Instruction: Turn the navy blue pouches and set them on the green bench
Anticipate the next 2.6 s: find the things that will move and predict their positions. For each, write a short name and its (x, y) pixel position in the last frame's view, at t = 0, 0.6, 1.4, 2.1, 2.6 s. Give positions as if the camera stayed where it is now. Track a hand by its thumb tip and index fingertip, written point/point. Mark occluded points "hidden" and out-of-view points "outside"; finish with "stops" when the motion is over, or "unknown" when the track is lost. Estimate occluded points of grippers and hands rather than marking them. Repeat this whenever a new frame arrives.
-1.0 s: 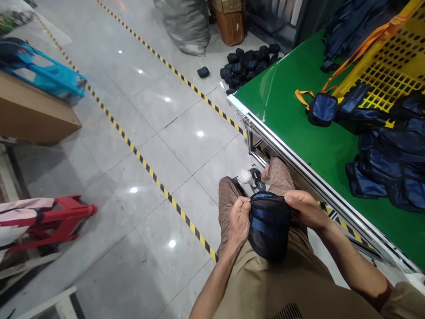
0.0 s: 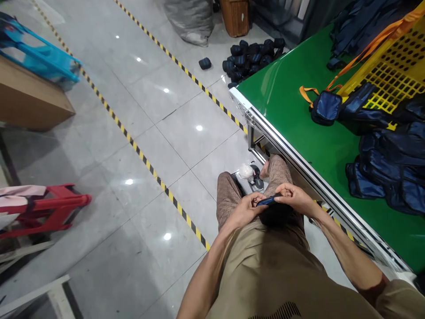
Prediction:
navy blue pouch: (276, 211) (276, 202) hidden hidden hidden
navy blue pouch: (327, 107) (327, 107) (325, 105) (308, 130) (285, 174)
left hand: (269, 206)/(267, 203) (261, 192)/(265, 186) (252, 195)/(254, 193) (270, 196)/(272, 198) (282, 179)/(282, 178)
right hand: (274, 199)/(277, 195) (279, 184)/(279, 185) (320, 103)/(324, 94) (321, 133)/(318, 137) (300, 176)/(295, 180)

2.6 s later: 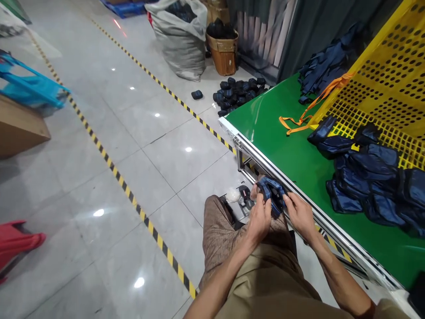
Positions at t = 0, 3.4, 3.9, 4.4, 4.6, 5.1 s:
navy blue pouch: (272, 195) hidden (234, 193) (227, 223) (241, 248) (261, 253)

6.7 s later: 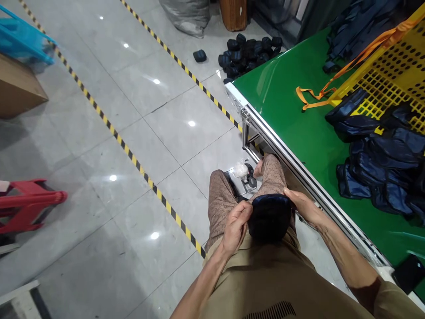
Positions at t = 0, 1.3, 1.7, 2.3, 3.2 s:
navy blue pouch: (270, 217) (268, 187) hidden hidden hidden
navy blue pouch: (367, 165) (367, 165) (367, 165) (371, 138) (287, 181)
left hand: (249, 206)/(247, 216) (247, 181)/(249, 178) (253, 193)/(246, 185) (269, 198)/(269, 195) (274, 193)/(278, 197)
right hand: (284, 186)/(282, 202) (279, 169)/(275, 171) (338, 145)/(350, 128) (378, 159)/(369, 155) (307, 168)/(308, 180)

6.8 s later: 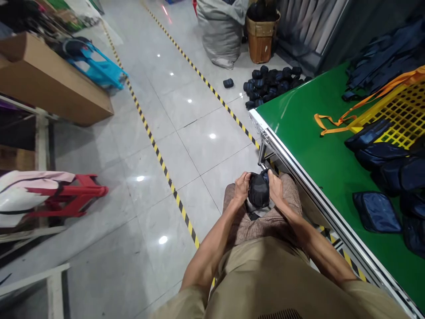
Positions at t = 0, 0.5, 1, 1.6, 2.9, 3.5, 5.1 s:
navy blue pouch: (258, 190) (256, 189) (259, 212) (284, 238) (289, 239) (286, 227) hidden
navy blue pouch: (377, 212) (377, 212) (377, 212) (377, 212) (377, 212) (377, 212) (304, 205)
left hand: (251, 172)/(247, 182) (251, 182)/(251, 189) (229, 181)/(246, 184) (279, 219)/(279, 214) (274, 208)/(275, 207) (276, 211)/(280, 210) (304, 200)/(301, 208)
right hand: (270, 171)/(269, 183) (262, 180)/(261, 191) (267, 177)/(267, 186) (284, 213)/(294, 223) (299, 222)/(300, 225) (292, 212)/(295, 214) (308, 211)/(300, 200)

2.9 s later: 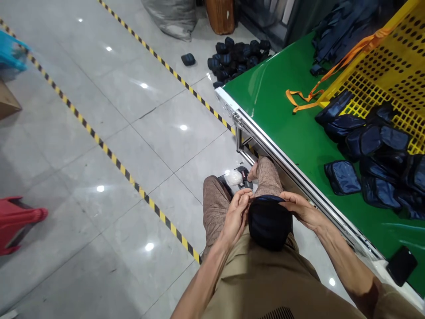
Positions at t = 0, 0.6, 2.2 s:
navy blue pouch: (269, 222) (267, 211) hidden
navy blue pouch: (342, 177) (342, 177) (281, 186)
left hand: (250, 196)/(252, 194) (256, 197)/(259, 195) (280, 181)/(278, 189)
right hand: (277, 204)/(279, 206) (271, 194)/(274, 196) (285, 192)/(277, 182)

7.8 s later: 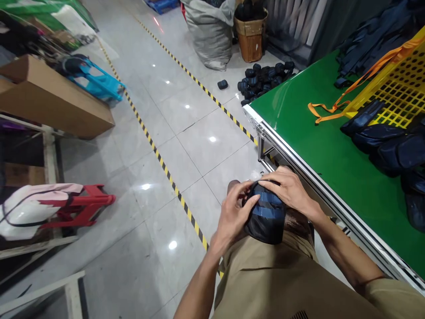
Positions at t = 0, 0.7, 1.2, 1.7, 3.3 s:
navy blue pouch: (266, 214) (280, 222) (280, 214) (288, 223) (288, 213)
left hand: (254, 193)/(251, 183) (267, 205)/(264, 215) (263, 208)/(262, 219) (269, 201)/(269, 205) (276, 195)/(282, 193)
right hand: (261, 182)/(259, 183) (287, 205)/(279, 203) (300, 196)/(296, 195) (297, 203)/(294, 208) (298, 196)/(296, 197)

